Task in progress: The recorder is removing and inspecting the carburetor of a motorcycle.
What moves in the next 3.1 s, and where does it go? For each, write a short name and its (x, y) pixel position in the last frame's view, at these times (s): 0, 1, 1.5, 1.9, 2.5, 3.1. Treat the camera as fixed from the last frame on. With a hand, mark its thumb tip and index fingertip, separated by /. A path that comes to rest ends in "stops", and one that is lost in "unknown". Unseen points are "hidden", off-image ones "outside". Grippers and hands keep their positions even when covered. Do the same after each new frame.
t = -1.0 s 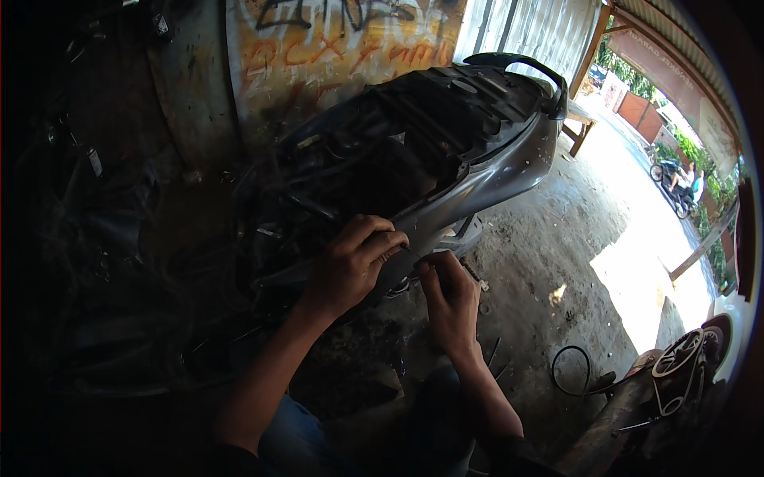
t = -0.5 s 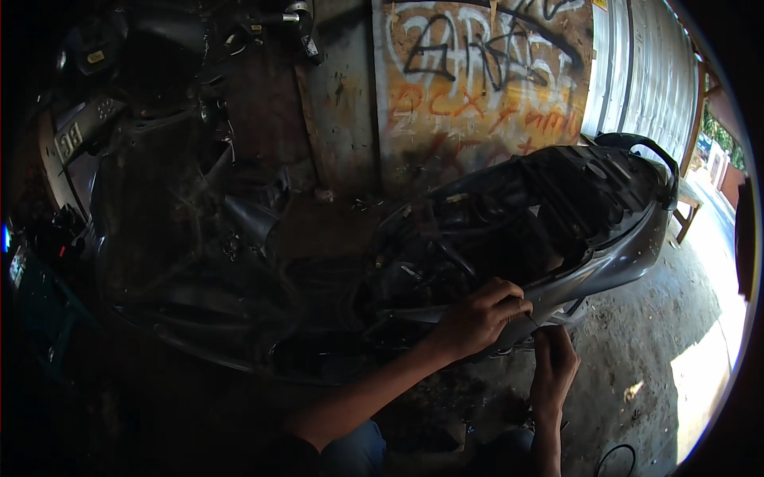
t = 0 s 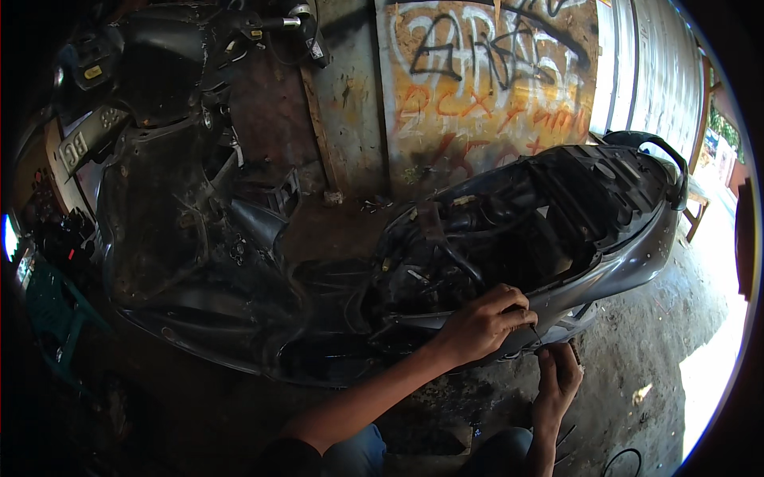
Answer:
screwdriver: (542, 343) (548, 330) (553, 332) (553, 326) (553, 330) (548, 337)
left hand: (521, 326)/(531, 319) (524, 321)/(536, 315) (524, 322)/(538, 314) (530, 322)/(544, 310) (526, 321)/(540, 313) (524, 325)/(536, 317)
right hand: (543, 351)/(540, 348) (545, 341)/(541, 341) (552, 340)/(546, 344) (554, 331)/(547, 335) (557, 333)/(549, 339) (552, 338)/(547, 342)

